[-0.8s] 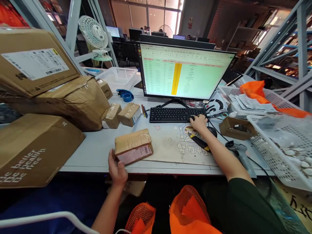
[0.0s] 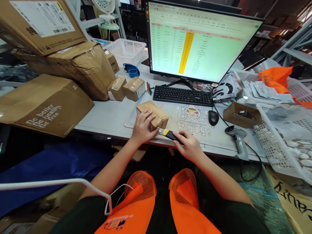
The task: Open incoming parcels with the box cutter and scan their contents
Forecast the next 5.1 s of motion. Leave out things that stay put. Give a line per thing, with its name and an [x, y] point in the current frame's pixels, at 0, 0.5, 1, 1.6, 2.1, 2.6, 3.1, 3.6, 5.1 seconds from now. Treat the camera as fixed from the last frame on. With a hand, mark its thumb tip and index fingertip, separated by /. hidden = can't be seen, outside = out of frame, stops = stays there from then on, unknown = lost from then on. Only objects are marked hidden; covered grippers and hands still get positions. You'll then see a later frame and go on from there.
small taped cardboard parcel: [153, 116] [152, 118] [145, 118] [146, 118] [145, 120] [159, 128] [158, 128] [159, 129] [153, 134]
black and yellow box cutter: [172, 135] [176, 127] [196, 137] [167, 135] [200, 120] [174, 133] [175, 127] [188, 121] [190, 126]
left hand: [158, 129]/[156, 117] [155, 127]/[154, 120] [136, 117]/[134, 111] [153, 132]/[148, 121] [148, 131]/[146, 118] [153, 132]/[149, 129] [151, 130]/[149, 122] [165, 122]/[165, 113] [147, 147]/[135, 137]
right hand: [175, 141]/[172, 133] [178, 132]/[175, 125] [199, 143]/[197, 136] [171, 139]/[168, 133] [198, 123]/[198, 118] [179, 139]/[176, 132] [181, 129]/[179, 124] [186, 123]/[186, 119] [165, 139]/[160, 132]

